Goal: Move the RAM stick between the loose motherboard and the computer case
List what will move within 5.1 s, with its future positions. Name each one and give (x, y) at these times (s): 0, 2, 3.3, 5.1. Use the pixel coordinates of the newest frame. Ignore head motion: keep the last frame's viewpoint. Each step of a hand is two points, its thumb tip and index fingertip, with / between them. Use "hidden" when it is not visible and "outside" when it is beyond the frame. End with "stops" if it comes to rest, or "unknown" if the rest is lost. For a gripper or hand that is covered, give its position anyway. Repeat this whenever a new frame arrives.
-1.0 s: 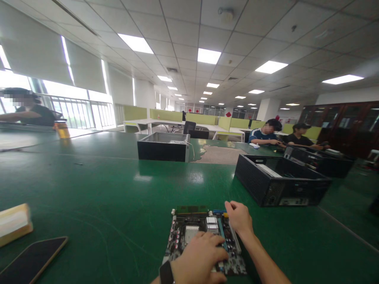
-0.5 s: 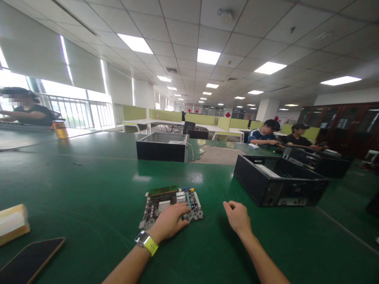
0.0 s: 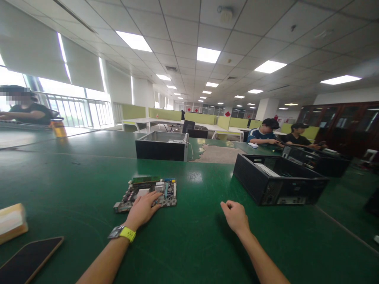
loose motherboard: (147, 196) (134, 192) stops
black computer case with blue fan: (279, 180) hidden (239, 255) (239, 255)
left hand: (160, 205)/(162, 194) (150, 196)/(147, 189) (214, 216)/(218, 213) (222, 159)/(224, 161)

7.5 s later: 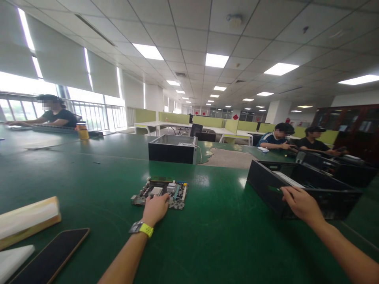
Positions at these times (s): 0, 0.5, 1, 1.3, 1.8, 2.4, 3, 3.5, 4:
loose motherboard: (161, 194) (209, 228) (224, 241) (224, 247) (224, 247) (224, 247) (224, 247) (224, 247) (225, 243)
green RAM stick: (277, 190) (250, 194) (224, 211) (216, 212) (215, 214) (215, 214) (215, 214) (223, 214) (241, 217)
left hand: (167, 202)/(169, 201) (223, 247)/(223, 243) (253, 281)/(247, 268) (207, 213)/(208, 202) (201, 214)/(203, 211) (200, 213)/(202, 212) (200, 213)/(202, 212) (225, 232)/(223, 224) outside/(251, 283)
right hand: (283, 191)/(281, 191) (257, 193)/(257, 191) (232, 205)/(226, 204) (228, 214)/(227, 206) (230, 217)/(225, 212) (232, 217)/(226, 211) (232, 217)/(227, 213) (233, 215)/(229, 212) (248, 208)/(243, 208)

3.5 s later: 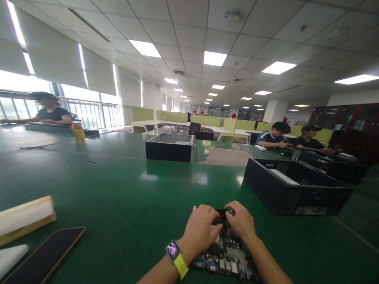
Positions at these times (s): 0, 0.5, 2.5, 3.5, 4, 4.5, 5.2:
loose motherboard: (221, 243) (222, 239) (139, 185) stops
green RAM stick: (220, 211) (238, 214) (202, 203) (198, 202) (198, 202) (206, 214) (204, 222)
left hand: (221, 228)/(219, 220) (248, 279)/(246, 276) (204, 215)/(200, 217) (201, 212)/(194, 214) (200, 212)/(194, 214) (204, 221)/(199, 227) (199, 220)/(195, 223)
right hand: (230, 212)/(225, 209) (244, 205)/(240, 205) unknown

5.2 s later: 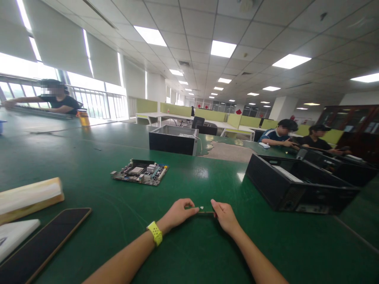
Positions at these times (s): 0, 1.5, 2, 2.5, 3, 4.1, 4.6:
green RAM stick: (204, 211) (201, 212) (201, 212) (201, 212) (198, 216) stops
left hand: (199, 209)/(195, 212) (200, 208)/(192, 212) (200, 209)/(192, 212) (200, 210)/(192, 213) (198, 223)/(193, 216) (196, 228)/(194, 221) (199, 228)/(194, 220)
right hand: (214, 201)/(216, 217) (206, 212)/(208, 217) (206, 212)/(208, 219) (206, 209)/(206, 206) (201, 221)/(197, 223) (201, 226)/(202, 228) (204, 222)/(205, 225)

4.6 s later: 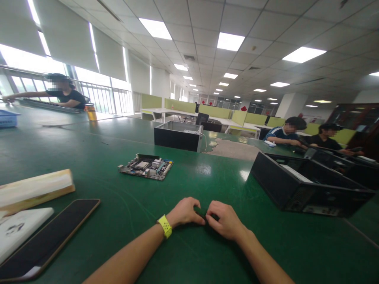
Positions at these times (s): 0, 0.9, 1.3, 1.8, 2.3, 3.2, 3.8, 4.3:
green RAM stick: (203, 214) (209, 215) (209, 214) (205, 213) (207, 207) (210, 203) (204, 201) (186, 182)
left hand: (204, 224)/(199, 216) (206, 204)/(197, 213) (206, 203)/(196, 213) (205, 203)/(195, 212) (205, 202)/(199, 213) (202, 207)/(198, 207) (199, 213)/(196, 211) (182, 184)/(185, 183)
right hand: (209, 218)/(210, 221) (217, 202)/(217, 211) (213, 206)/(217, 217) (208, 216)/(212, 219) (211, 209)/(217, 209) (220, 206)/(217, 198) (266, 171)/(276, 164) (284, 173)/(290, 176)

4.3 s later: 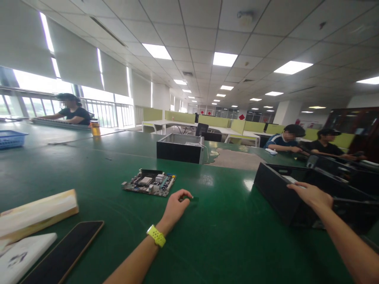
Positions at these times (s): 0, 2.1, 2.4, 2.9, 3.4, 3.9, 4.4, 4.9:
black computer case with blue fan: (314, 197) (230, 246) (230, 246) (230, 246) (230, 246) (230, 246) (230, 246) (233, 243)
left hand: (187, 201)/(190, 199) (214, 217)/(218, 219) (213, 220)/(214, 221) (214, 219)/(214, 221) unknown
right hand: (289, 184)/(295, 186) (219, 207)/(234, 219) (218, 209)/(233, 217) (220, 210)/(237, 217) (222, 213)/(238, 220) (222, 213)/(238, 219) (221, 182)/(228, 188) outside

